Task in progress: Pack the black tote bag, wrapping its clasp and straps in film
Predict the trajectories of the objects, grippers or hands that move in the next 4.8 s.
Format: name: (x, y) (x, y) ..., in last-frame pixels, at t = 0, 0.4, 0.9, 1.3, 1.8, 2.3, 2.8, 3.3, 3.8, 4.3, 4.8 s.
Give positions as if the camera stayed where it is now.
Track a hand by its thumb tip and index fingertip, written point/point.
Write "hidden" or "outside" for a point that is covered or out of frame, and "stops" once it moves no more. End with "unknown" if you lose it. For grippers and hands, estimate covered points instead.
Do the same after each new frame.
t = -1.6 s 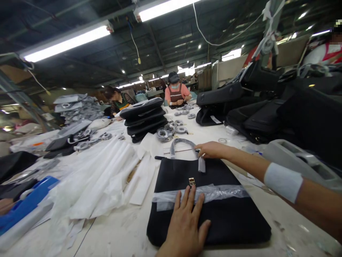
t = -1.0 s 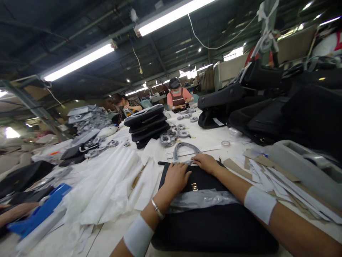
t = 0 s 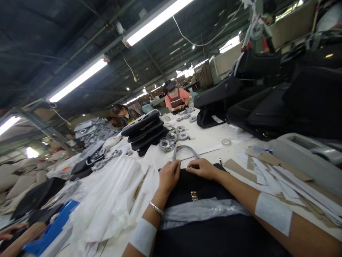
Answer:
left hand: (179, 165)/(181, 163) (184, 171)/(184, 169) (184, 163)/(189, 160) (180, 156)/(179, 149) (192, 185)/(191, 168) (192, 199)/(195, 195) (195, 205)/(199, 199) (194, 210)/(199, 202) (191, 197)/(193, 192) (193, 201)/(196, 199) (193, 209)/(198, 200)
right hand: (186, 170)/(189, 173) (186, 177)/(190, 176) (189, 162)/(190, 169) (188, 168)/(186, 167) (191, 164)/(187, 163) (190, 167)/(188, 167) stops

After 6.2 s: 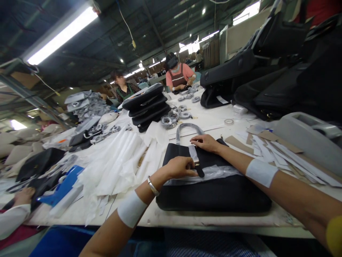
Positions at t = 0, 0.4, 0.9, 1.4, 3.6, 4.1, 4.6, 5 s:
black tote bag: (211, 178) (210, 178) (211, 179) (211, 179) (200, 162) (198, 152) (197, 160) (195, 158)
coiled film-wrapped shoulder strap: (184, 115) (184, 115) (184, 115) (184, 115) (187, 109) (189, 119) (190, 129) (189, 130)
left hand: (198, 175)/(194, 168) (197, 176)/(195, 174) (198, 174)/(198, 172) (195, 170)/(201, 168) (190, 172)/(197, 166) (190, 159)/(194, 159) (180, 131)/(180, 131) (183, 128)/(180, 127)
right hand: (192, 142)/(191, 142) (193, 143)/(190, 142) (193, 142)/(190, 142) (193, 137)/(189, 137) (184, 112)/(187, 113) unknown

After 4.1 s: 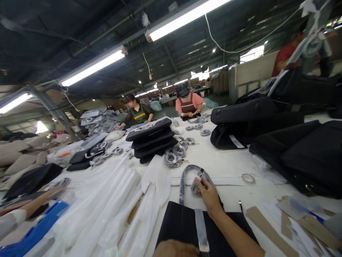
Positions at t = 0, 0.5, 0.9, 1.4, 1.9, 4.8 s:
black tote bag: (207, 239) (205, 238) (203, 231) (191, 202) (202, 227) (214, 180)
coiled film-wrapped shoulder strap: (196, 168) (197, 182) (196, 182) (195, 180) (192, 181) (207, 177)
left hand: (196, 254)/(202, 251) (184, 176)/(185, 175) (189, 171)/(186, 169) (189, 166)/(191, 166) (193, 154)/(189, 161) (193, 173)/(199, 178)

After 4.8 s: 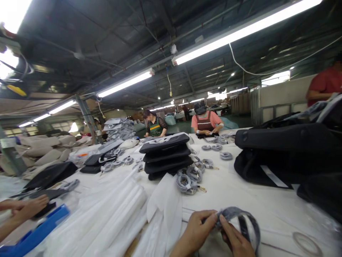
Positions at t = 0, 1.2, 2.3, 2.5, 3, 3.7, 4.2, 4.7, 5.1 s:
black tote bag: (251, 236) outside outside outside outside outside outside outside outside
coiled film-wrapped shoulder strap: (238, 225) (230, 218) (226, 217) (226, 216) (229, 215) (233, 220) (231, 219) (234, 221) (233, 221)
brown and white cardboard strip: hidden outside (254, 253) (225, 236) (211, 205) (213, 207) (217, 218) stops
left hand: (219, 215)/(225, 224) (213, 214)/(216, 210) (209, 210)/(215, 208) (209, 209)/(215, 208) (210, 210)/(216, 207) (215, 215)/(216, 205) (213, 214)/(217, 215) (215, 218)/(217, 212) (214, 218)/(218, 215)
right hand: (222, 222)/(217, 221) outside outside (231, 242)/(235, 248) (214, 214)/(216, 214) (219, 212)/(219, 215) (223, 215)/(220, 215) (218, 220)/(217, 216) (216, 220)/(219, 217)

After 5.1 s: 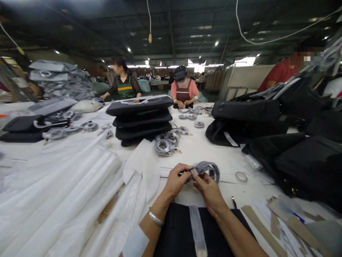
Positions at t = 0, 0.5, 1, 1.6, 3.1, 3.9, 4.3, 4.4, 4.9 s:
black tote bag: (203, 239) (203, 240) (204, 244) (204, 243) outside outside outside outside outside
piece of clear tape: hidden hidden hidden hidden hidden (302, 235) (198, 177) stops
left hand: (191, 173)/(195, 169) (192, 171)/(195, 168) (193, 175)/(197, 163) (194, 171)/(194, 165) (194, 174)/(189, 167) (195, 175)/(193, 169) stops

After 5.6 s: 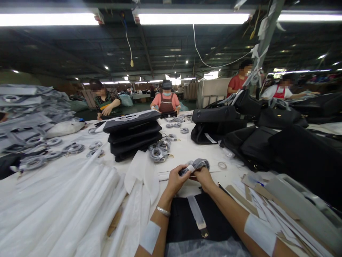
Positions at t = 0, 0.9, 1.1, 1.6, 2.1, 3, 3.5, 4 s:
black tote bag: (204, 232) (208, 241) (218, 248) outside (214, 250) outside outside hidden
coiled film-wrapped shoulder strap: (200, 166) (195, 163) (196, 165) (194, 170) (189, 170) (190, 172) (190, 172) hidden
brown and white cardboard strip: (191, 168) (188, 158) hidden hidden hidden hidden hidden hidden
white wrapping sheet: (102, 208) (102, 208) (102, 208) (102, 208) (102, 208) (94, 219) (93, 232) (112, 233)
left hand: (189, 172)/(189, 167) (185, 159)/(185, 157) (180, 152)/(179, 147) (188, 207)/(185, 195) (134, 178)/(131, 177) (128, 199)/(123, 197) (109, 179)/(108, 180) (127, 171)/(121, 168)
right hand: (189, 170)/(190, 168) (197, 165)/(192, 179) (203, 163)/(196, 176) (205, 160)/(195, 170) (195, 163)/(190, 172) (194, 165)/(188, 173) (193, 166)/(188, 173) unknown

